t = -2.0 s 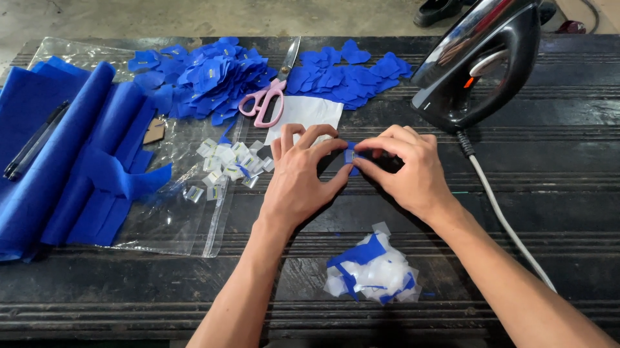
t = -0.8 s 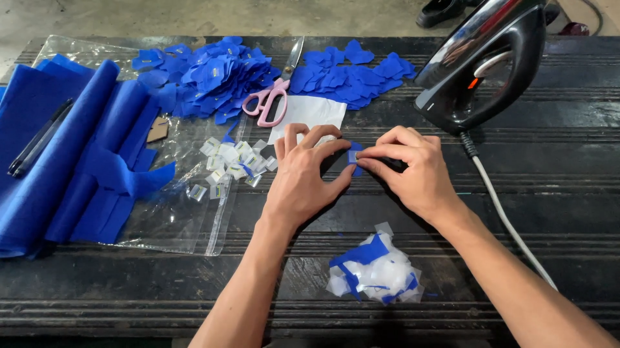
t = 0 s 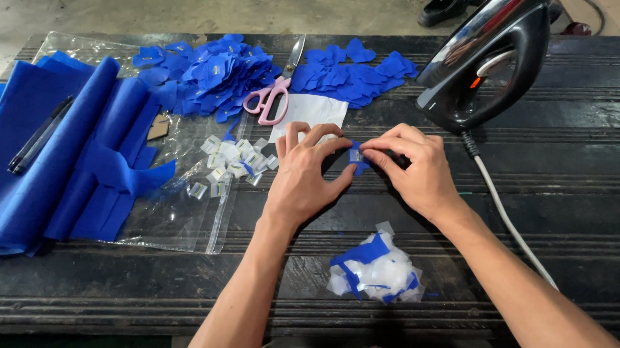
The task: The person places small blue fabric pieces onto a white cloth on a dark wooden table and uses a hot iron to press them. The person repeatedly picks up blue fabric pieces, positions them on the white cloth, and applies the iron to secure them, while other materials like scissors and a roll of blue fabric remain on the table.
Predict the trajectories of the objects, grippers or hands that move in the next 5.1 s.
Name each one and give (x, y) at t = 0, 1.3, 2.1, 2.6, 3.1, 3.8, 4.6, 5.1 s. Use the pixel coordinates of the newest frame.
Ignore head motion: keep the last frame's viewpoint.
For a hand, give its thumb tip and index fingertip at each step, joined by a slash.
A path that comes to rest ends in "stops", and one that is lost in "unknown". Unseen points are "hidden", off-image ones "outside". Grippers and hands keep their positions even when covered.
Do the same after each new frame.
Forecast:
black electric iron: (481, 62) (481, 62) (482, 52) (437, 89) (467, 149) (456, 175) (451, 169) (461, 126)
white pressing cloth: (313, 111) (358, 150) (357, 151) (357, 151) (357, 151) (353, 149) (350, 150) (358, 151)
left hand: (353, 169)/(350, 149) (333, 150)/(328, 143) (329, 146)/(327, 143) stops
right hand: (364, 150)/(363, 150) (386, 133)/(378, 145) (507, 53)/(507, 72) (452, 46)/(460, 76) (432, 98)/(480, 84) (414, 153)/(451, 130) (412, 147)/(450, 123) (440, 74)/(472, 85)

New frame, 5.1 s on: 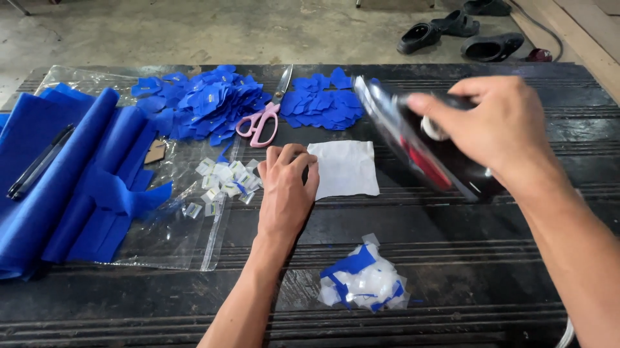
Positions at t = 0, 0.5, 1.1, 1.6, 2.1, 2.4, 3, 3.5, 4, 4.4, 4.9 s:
black electric iron: (431, 143) (436, 79) (447, 83) (445, 89) stops
white pressing cloth: (343, 168) (344, 167) (347, 171) (347, 162) (340, 161) (342, 156) (333, 149) (307, 136) (303, 140) (297, 134) (297, 134)
left hand: (316, 164)/(315, 165) (320, 166)/(318, 149) (358, 206)/(345, 176) (343, 186)/(342, 178) (339, 175)/(335, 177) (333, 167)/(331, 168) (315, 161)/(320, 147) (303, 160)/(307, 144) (297, 164)/(295, 148) (329, 168)/(330, 150) (343, 183)/(339, 166)
right hand: (410, 99)/(438, 108) (457, 54)/(460, 80) (479, 73)/(468, 95) (434, 144)/(444, 144) (375, 169)/(371, 168) (359, 174)/(356, 172) (347, 180)/(352, 178) (347, 180)/(352, 176) (346, 182)/(351, 178) (347, 177)/(354, 175) (345, 173)/(347, 163)

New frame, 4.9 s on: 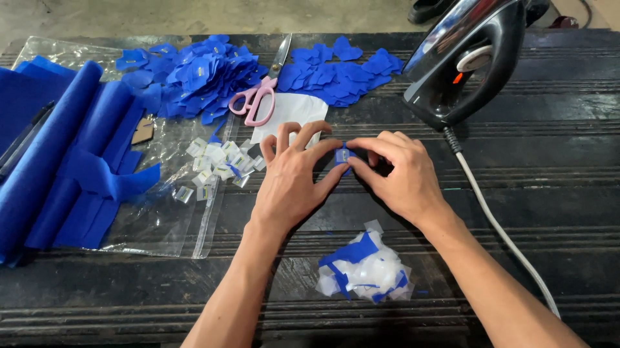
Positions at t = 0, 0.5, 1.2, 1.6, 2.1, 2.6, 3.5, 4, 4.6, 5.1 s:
small blue fabric piece: (344, 158) (344, 156) (342, 155) (345, 157) (361, 139) (355, 144) (350, 149) stops
small clear label film: (342, 156) (343, 155) (360, 201) (359, 205) (360, 210) (358, 225) stops
left hand: (343, 167)/(339, 148) (344, 168)/(341, 147) (340, 165)/(339, 149) (344, 167)/(345, 147) (367, 207)/(344, 109) (355, 171)/(333, 113) (344, 172)/(340, 117) (339, 164)/(331, 113) (338, 166)/(330, 116) (336, 160)/(321, 135)
right hand: (346, 157)/(348, 145) (347, 159)/(349, 146) (370, 201)/(371, 192) (355, 150)/(356, 130) (364, 136)/(372, 117) (357, 142)/(362, 128) (346, 160)/(352, 123) (350, 157)/(357, 122) (346, 160)/(349, 129) (344, 161)/(350, 133)

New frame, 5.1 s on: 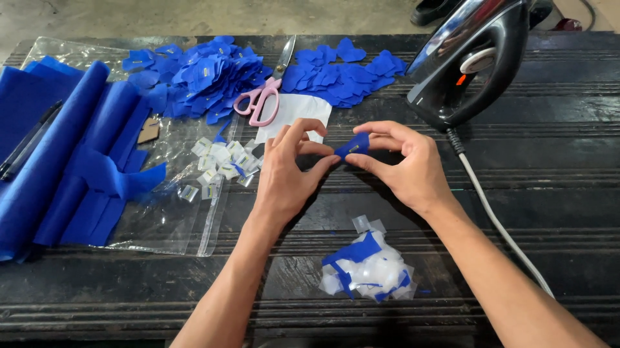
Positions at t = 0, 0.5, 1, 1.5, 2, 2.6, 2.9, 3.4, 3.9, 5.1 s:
small blue fabric piece: (354, 147) (283, 99) (174, 90) stops
small blue fabric piece: hidden hidden hidden hidden hidden hidden (346, 94) (346, 132) (345, 140) (345, 154)
small blue fabric piece: hidden hidden hidden hidden hidden hidden hidden (351, 114) (359, 106) (363, 106)
left hand: (340, 159)/(326, 134) (288, 119)/(278, 119) (208, 90)/(209, 101) (341, 135)/(341, 135) (346, 144)/(344, 149) (342, 143)/(340, 147) (339, 139)/(340, 147) (332, 154)/(345, 147) (338, 155)/(344, 158) (324, 156)/(345, 157)
right hand: (348, 161)/(354, 133) (355, 141)/(355, 128) (354, 141)/(353, 135) (352, 144)/(352, 137) (356, 122)/(352, 114) (341, 107)/(353, 84) (351, 107)/(353, 90) (358, 143)/(352, 139) (356, 131)/(360, 114) (358, 156)/(357, 149)

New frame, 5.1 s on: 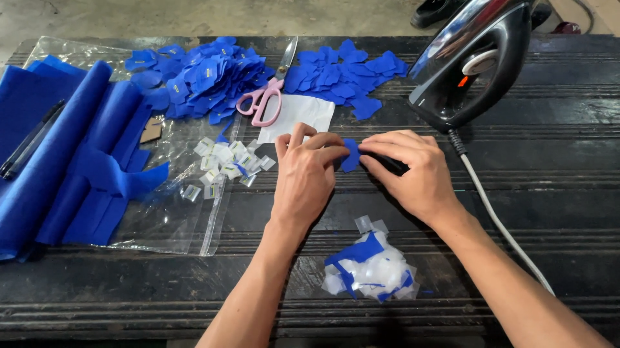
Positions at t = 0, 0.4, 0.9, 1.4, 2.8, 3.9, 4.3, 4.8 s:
small clear label film: (266, 163) (266, 163) (268, 164) (270, 164) (356, 146) (362, 162) (358, 158) (356, 158)
left hand: (327, 156)/(348, 158) (326, 157)/(348, 157) (317, 150)/(329, 136) (280, 168)/(266, 146) (354, 152)/(353, 141) (367, 161)/(360, 154) (359, 158)/(354, 151) (358, 160)/(352, 154)
right hand: (362, 156)/(360, 150) (361, 159)/(360, 154) (364, 153)/(361, 147) (369, 150)/(365, 145) (361, 152)/(354, 137) (350, 166)/(362, 159) (357, 159)/(362, 159) (356, 161)/(360, 160)

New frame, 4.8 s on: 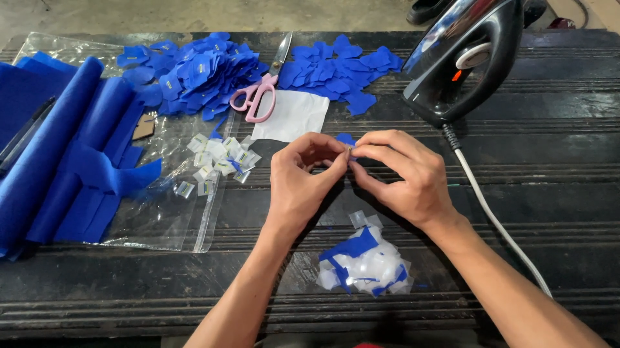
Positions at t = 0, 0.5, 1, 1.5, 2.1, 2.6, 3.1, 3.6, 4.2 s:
left hand: (351, 155)/(344, 149) (341, 159)/(344, 136) (337, 166)/(338, 142) stops
right hand: (349, 155)/(352, 155) (353, 146)/(354, 138) (349, 153)/(349, 147) (350, 155)/(345, 140) stops

